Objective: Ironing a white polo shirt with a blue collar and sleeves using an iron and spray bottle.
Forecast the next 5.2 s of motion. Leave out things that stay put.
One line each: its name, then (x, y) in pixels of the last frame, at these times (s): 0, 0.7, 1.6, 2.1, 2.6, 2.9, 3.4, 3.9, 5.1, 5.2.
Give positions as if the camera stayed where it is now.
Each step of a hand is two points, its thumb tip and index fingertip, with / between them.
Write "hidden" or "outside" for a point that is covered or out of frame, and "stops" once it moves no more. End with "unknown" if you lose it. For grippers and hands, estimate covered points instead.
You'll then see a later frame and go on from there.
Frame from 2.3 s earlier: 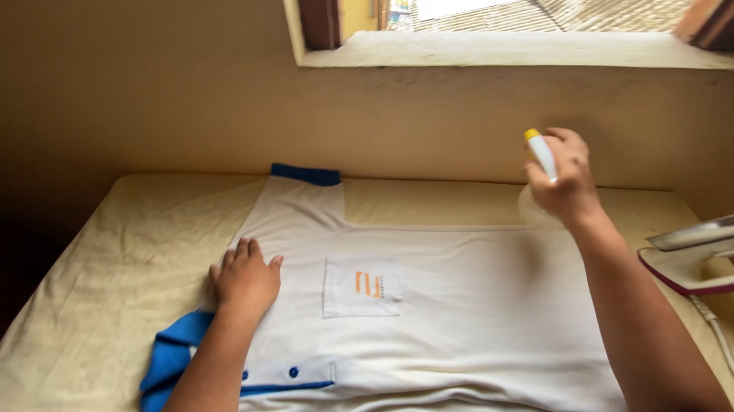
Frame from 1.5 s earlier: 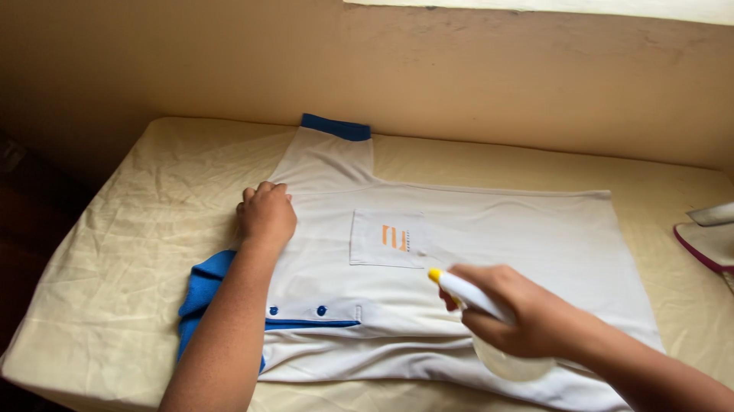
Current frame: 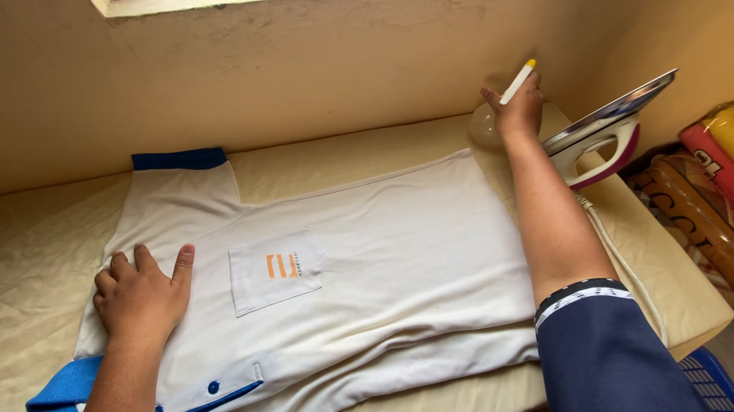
pink and white iron: (603, 137) (603, 137) (477, 245) (475, 246) (462, 255) (464, 229) (430, 221) (402, 244) (347, 233) (340, 232)
left hand: (187, 252)/(137, 250) (188, 250)/(129, 244) (183, 249)/(129, 244) (175, 250)/(118, 243) (403, 384)/(416, 333) (402, 393)/(417, 343) (364, 343)/(371, 297) (283, 307)/(260, 246) (273, 315)/(234, 241) (266, 314)/(227, 241)
right hand: (485, 93)/(523, 80) (675, 145)/(692, 154) (461, 241)/(493, 228) (439, 232)/(473, 228) (432, 250)/(481, 239) (437, 215)/(484, 203) (400, 212)/(444, 199) (384, 252)/(409, 221) (313, 235)/(346, 212) (309, 233)/(339, 209)

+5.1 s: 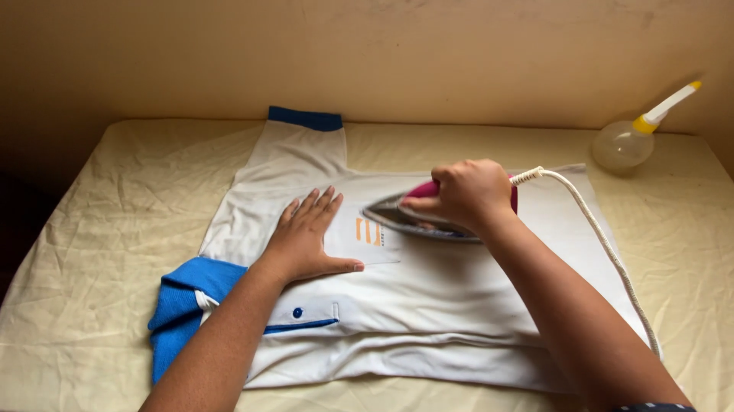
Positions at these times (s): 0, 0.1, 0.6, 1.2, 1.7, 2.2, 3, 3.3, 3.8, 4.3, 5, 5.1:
pink and white iron: (442, 213) (435, 211) (418, 211) (359, 203) (307, 213) (293, 207) (279, 222) (284, 218) (321, 197) (472, 225) (502, 229) (493, 252)
left hand: (362, 269)/(340, 197) (356, 266)/(333, 196) (275, 224)/(273, 202) (240, 221)/(245, 198) (210, 218)/(199, 217) (206, 233)/(185, 235) (191, 237)/(177, 243) (212, 237)/(185, 237) (210, 243)/(187, 237) (336, 216)/(322, 204) (369, 250)/(355, 206) (370, 251)/(355, 207)
right hand: (411, 207)/(445, 193) (408, 205)/(440, 189) (387, 203)/(422, 188) (327, 195)/(364, 181) (268, 217)/(299, 191) (257, 205)/(292, 186) (245, 236)/(269, 204) (252, 220)/(284, 194) (282, 191)/(320, 175) (443, 212)/(496, 210) (474, 215)/(516, 211) (466, 257)/(505, 232)

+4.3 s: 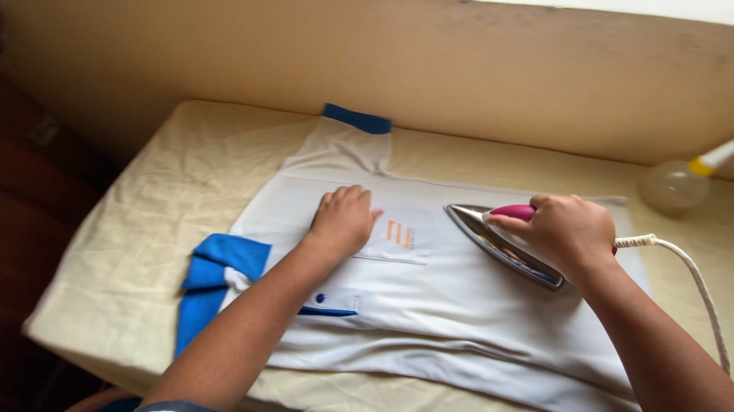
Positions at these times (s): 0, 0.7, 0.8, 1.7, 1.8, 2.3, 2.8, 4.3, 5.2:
pink and white iron: (516, 240) (544, 250) (531, 271) (610, 326) (606, 299) (575, 263) (545, 228) outside outside
left hand: (378, 211)/(365, 198) (408, 249)/(399, 204) (409, 249)/(399, 205) (402, 255)/(394, 205) (400, 254)/(392, 204) (380, 215)/(356, 192) (390, 215)/(362, 192) (378, 222)/(355, 192) (280, 204)/(249, 196)
right hand: (489, 223)/(543, 229) (520, 231)/(565, 234) (506, 272)/(550, 253) (594, 319)/(662, 321) (586, 283)/(650, 293) (564, 255)/(603, 248) (519, 210)/(562, 211) outside (485, 222)/(488, 203)

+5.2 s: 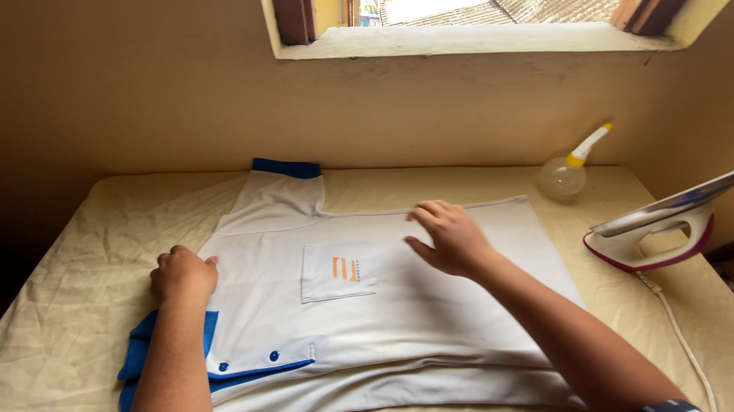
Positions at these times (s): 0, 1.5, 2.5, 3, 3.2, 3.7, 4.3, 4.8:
pink and white iron: (658, 231) (658, 231) (658, 231) (595, 203) (486, 198) (332, 231) (337, 214) (375, 202)
left hand: (216, 262)/(181, 261) (221, 312)/(199, 299) (313, 258)/(290, 229) (317, 263)/(278, 234) (316, 255)/(263, 239) (325, 265)/(248, 239) (312, 258)/(255, 252) (306, 227)/(295, 201)
right hand: (412, 241)/(411, 223) (366, 245)/(371, 235) (680, 238)/(731, 234) (607, 205)/(615, 201) (487, 194)/(505, 183) (310, 233)/(327, 217) (307, 207)/(337, 195) (348, 193)/(382, 184)

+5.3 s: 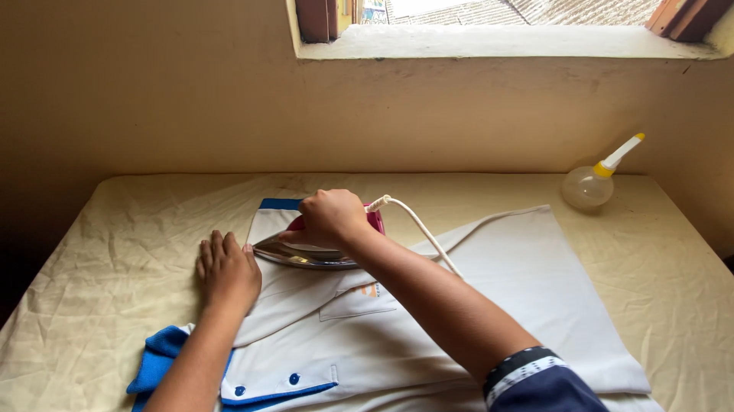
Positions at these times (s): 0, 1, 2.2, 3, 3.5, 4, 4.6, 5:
pink and white iron: (318, 244) (305, 230) (308, 245) (304, 246) (304, 244) (317, 236) (325, 241) (317, 226)
left hand: (249, 249)/(231, 237) (240, 251)/(215, 241) (220, 232)/(216, 237) (209, 231)/(209, 237) (219, 232)/(215, 232) (241, 253)/(213, 230) (275, 263)/(251, 244) (273, 263)/(252, 244)
right hand: (285, 241)/(316, 227) (265, 220)/(296, 213) (282, 245)/(308, 232) (275, 245)/(303, 229) (274, 242)/(305, 229) (284, 229)/(316, 217) (289, 228)/(324, 222) (285, 218)/(314, 205)

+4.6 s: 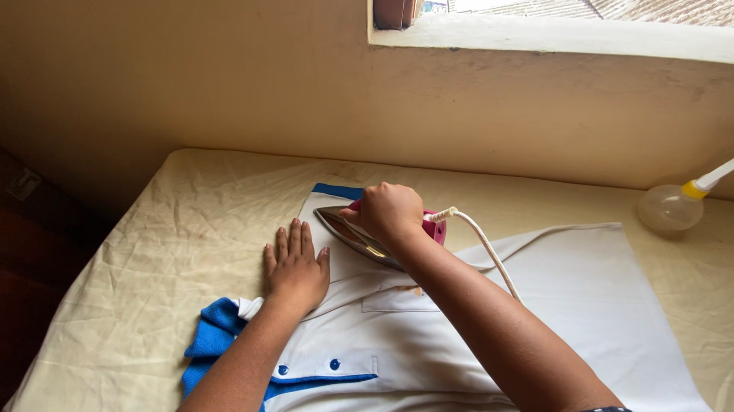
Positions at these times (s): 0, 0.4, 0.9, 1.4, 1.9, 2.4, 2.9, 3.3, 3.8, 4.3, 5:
pink and white iron: (376, 233) (370, 217) (516, 274) (570, 299) (624, 307) outside outside outside stops
white polo shirt with blue collar: (450, 323) (450, 323) (450, 323) (450, 323) (450, 323) (450, 323) (447, 330) (447, 327) (436, 318) (438, 320) (438, 266)
left hand: (325, 249)/(304, 227) (323, 248)/(304, 227) (321, 249)/(300, 227) (307, 242)/(277, 223) (307, 242)/(273, 248) (293, 250)/(271, 266) (300, 252)/(277, 284) (295, 246)/(289, 267) (282, 216)/(283, 211) (302, 216)/(293, 223) (302, 165)/(286, 159)
right hand: (343, 216)/(378, 215) (340, 205)/(369, 196) (508, 273)/(547, 261) (550, 281)/(588, 281) (611, 285)/(666, 296) outside outside outside (583, 239)/(575, 207) (590, 239)/(592, 232) (593, 180)/(603, 175)

